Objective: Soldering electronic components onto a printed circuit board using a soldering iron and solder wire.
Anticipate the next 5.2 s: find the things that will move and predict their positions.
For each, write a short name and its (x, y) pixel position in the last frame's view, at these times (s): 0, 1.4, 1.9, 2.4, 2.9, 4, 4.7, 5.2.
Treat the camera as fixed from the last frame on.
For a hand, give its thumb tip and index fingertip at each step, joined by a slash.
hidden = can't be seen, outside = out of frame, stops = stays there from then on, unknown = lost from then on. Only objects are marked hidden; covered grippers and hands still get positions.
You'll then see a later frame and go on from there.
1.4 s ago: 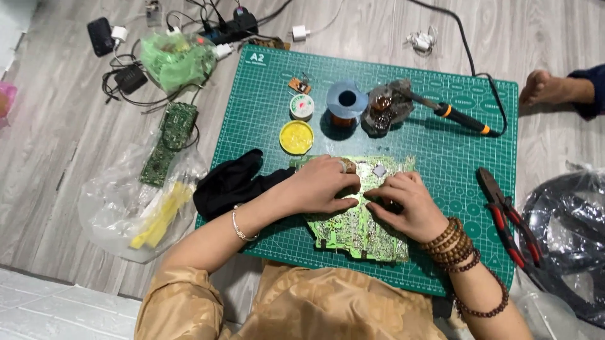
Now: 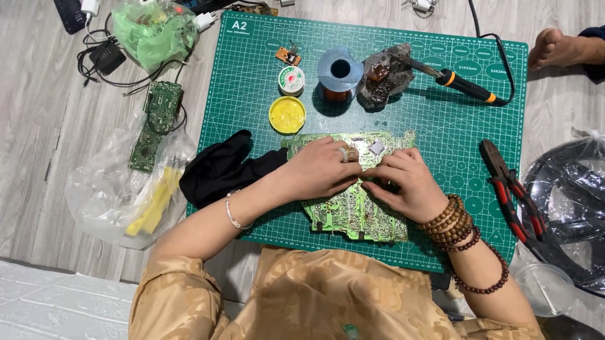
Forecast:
black and orange soldering iron: (451, 78) (451, 78) (451, 78) (451, 78) (458, 77) (435, 126) (444, 127) (473, 118)
left hand: (355, 177)/(359, 170) (355, 178)/(356, 171) (356, 179)/(358, 168) (355, 180)/(357, 172) (340, 151)/(340, 140) (340, 148)/(330, 132) stops
right hand: (366, 183)/(364, 175) (400, 151)/(395, 141) (400, 155)/(396, 151) (449, 103)/(426, 104) (490, 69)/(470, 80) (457, 107)/(456, 118) (462, 107)/(461, 121) (496, 99)/(494, 110)

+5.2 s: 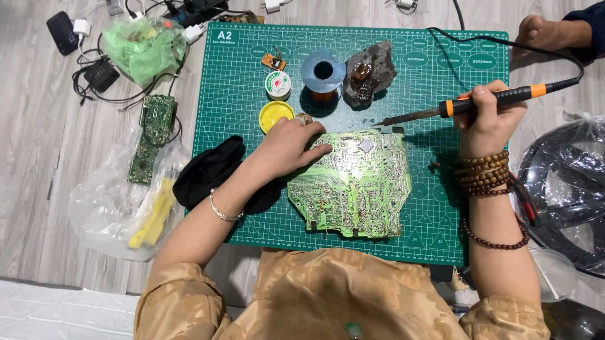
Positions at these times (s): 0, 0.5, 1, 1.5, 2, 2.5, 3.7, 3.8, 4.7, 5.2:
black and orange soldering iron: (453, 108) (459, 108) (481, 103) (484, 102) (476, 109) (479, 105) (467, 109) (475, 111) (477, 109) (480, 107)
right hand: (480, 88)/(479, 99) (485, 85)/(484, 97) (512, 79)/(511, 88) (515, 79)/(512, 89) (503, 79)/(502, 86) (509, 83)/(512, 88) (501, 83)/(502, 86) (506, 87)/(500, 96) (506, 82)/(502, 92) (509, 83)/(503, 85)

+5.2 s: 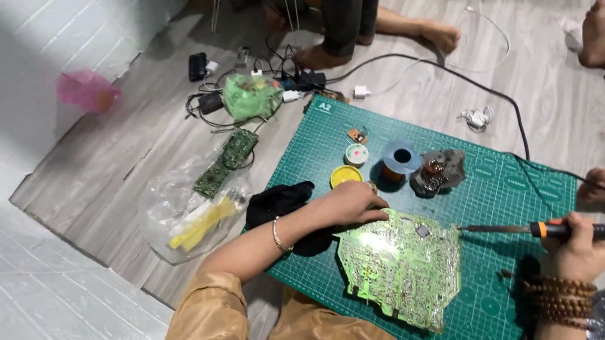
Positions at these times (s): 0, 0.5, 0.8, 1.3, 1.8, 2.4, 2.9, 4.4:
black and orange soldering iron: (545, 229) (536, 228) (542, 228) (544, 230) (547, 227) (552, 230) (492, 228) (486, 226)
right hand: (579, 218)/(572, 217) (572, 216)/(571, 220) (576, 217)/(572, 226) (578, 215)/(574, 225) (580, 217)/(578, 224) (590, 218)/(589, 220) (518, 212)/(512, 220) (511, 211)/(504, 220)

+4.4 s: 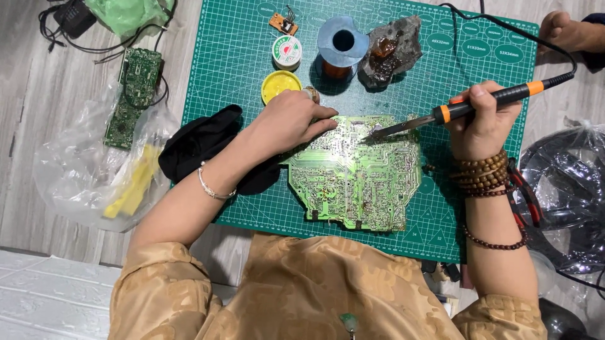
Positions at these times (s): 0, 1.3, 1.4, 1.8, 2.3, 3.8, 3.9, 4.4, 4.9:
black and orange soldering iron: (449, 112) (498, 80) (508, 74) (479, 52) (462, 54) (472, 79) (468, 81) (454, 89) (439, 90)
left hand: (332, 125)/(332, 113) (332, 122)/(331, 111) (331, 122)/(330, 111) (324, 118)/(326, 110) (321, 119)/(323, 109) (330, 115)/(331, 107) (332, 115)/(333, 106) (336, 117)/(335, 103) (331, 120)/(333, 109)
right hand: (477, 88)/(469, 101) (535, 63)/(510, 74) (550, 59)/(523, 71) (517, 43)/(495, 51) (497, 47)/(473, 55) (518, 53)/(493, 75) (512, 56)/(490, 77) (492, 67)/(486, 77) (476, 64)/(457, 82)

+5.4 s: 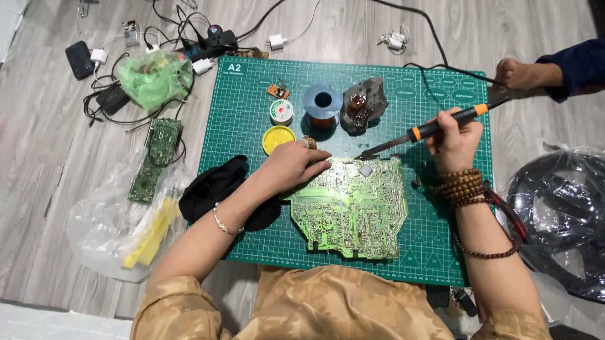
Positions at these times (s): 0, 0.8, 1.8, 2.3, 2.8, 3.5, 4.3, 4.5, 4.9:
black and orange soldering iron: (421, 132) (430, 102) (431, 102) (428, 104) (426, 105) (443, 116) (435, 133) stops
right hand: (445, 109)/(436, 125) (458, 94)/(445, 105) (459, 99)/(444, 108) (454, 102)/(434, 112) (454, 103)/(427, 115) (467, 103)/(458, 111) (456, 117)/(448, 122) stops

